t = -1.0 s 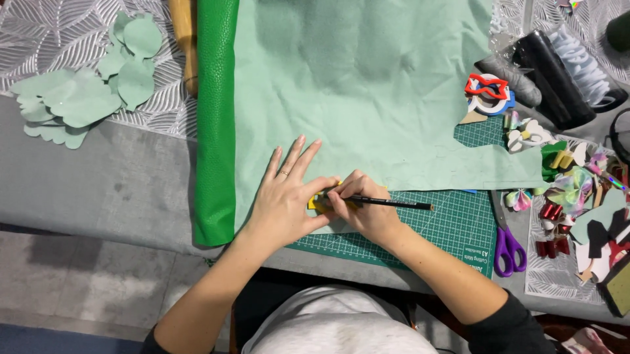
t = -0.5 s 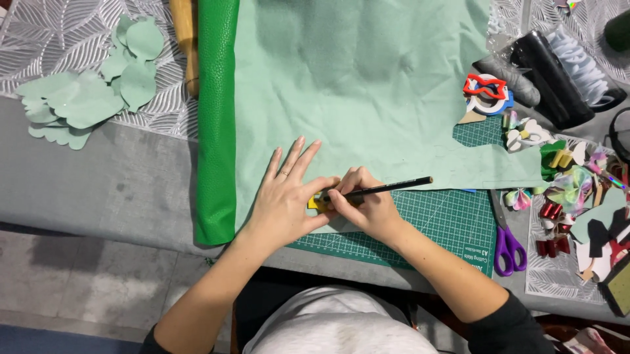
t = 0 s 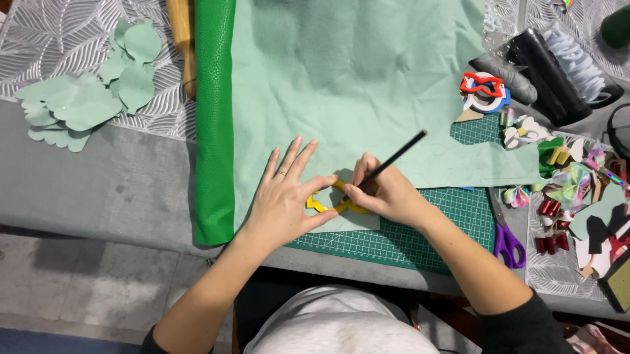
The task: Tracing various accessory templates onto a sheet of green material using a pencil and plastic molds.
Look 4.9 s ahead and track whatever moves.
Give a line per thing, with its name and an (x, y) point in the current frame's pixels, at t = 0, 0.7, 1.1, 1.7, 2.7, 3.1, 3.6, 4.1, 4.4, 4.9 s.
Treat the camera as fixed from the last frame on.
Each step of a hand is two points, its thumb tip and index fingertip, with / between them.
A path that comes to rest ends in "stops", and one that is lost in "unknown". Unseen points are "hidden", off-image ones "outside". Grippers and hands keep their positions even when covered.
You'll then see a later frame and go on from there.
black pencil: (385, 165) (387, 158) (391, 157) (377, 183) (402, 210) (414, 186) (431, 202) (432, 203) (430, 196) (416, 192)
right hand: (347, 190)/(360, 186) (351, 183)/(365, 180) (355, 181)/(368, 177) (334, 189)/(350, 185) (356, 193)/(374, 193) (366, 182)/(382, 182) (385, 185)/(403, 189) (388, 187)/(406, 191) (386, 190)/(403, 192) (369, 191)/(383, 191)

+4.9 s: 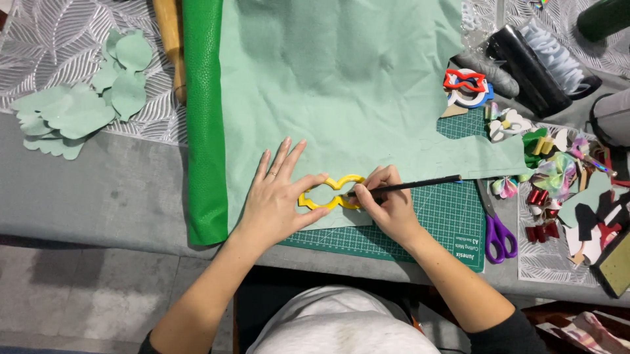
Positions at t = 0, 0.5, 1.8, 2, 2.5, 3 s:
black pencil: (404, 186) (401, 157) (396, 245) (477, 194) (489, 104) (602, 112)
yellow plastic bow mold: (336, 193) (337, 192) (356, 237) (450, 155) (477, 74) (476, 76)
left hand: (327, 212)/(323, 180) (328, 210)/(325, 179) (345, 257)/(342, 213) (333, 273)/(325, 231) (296, 285)/(296, 277) (294, 281)/(296, 272)
right hand: (359, 188)/(372, 187) (366, 181)/(379, 177) (372, 243)/(367, 205) (456, 177)/(467, 142) (482, 89)/(496, 74) (566, 114)/(565, 108)

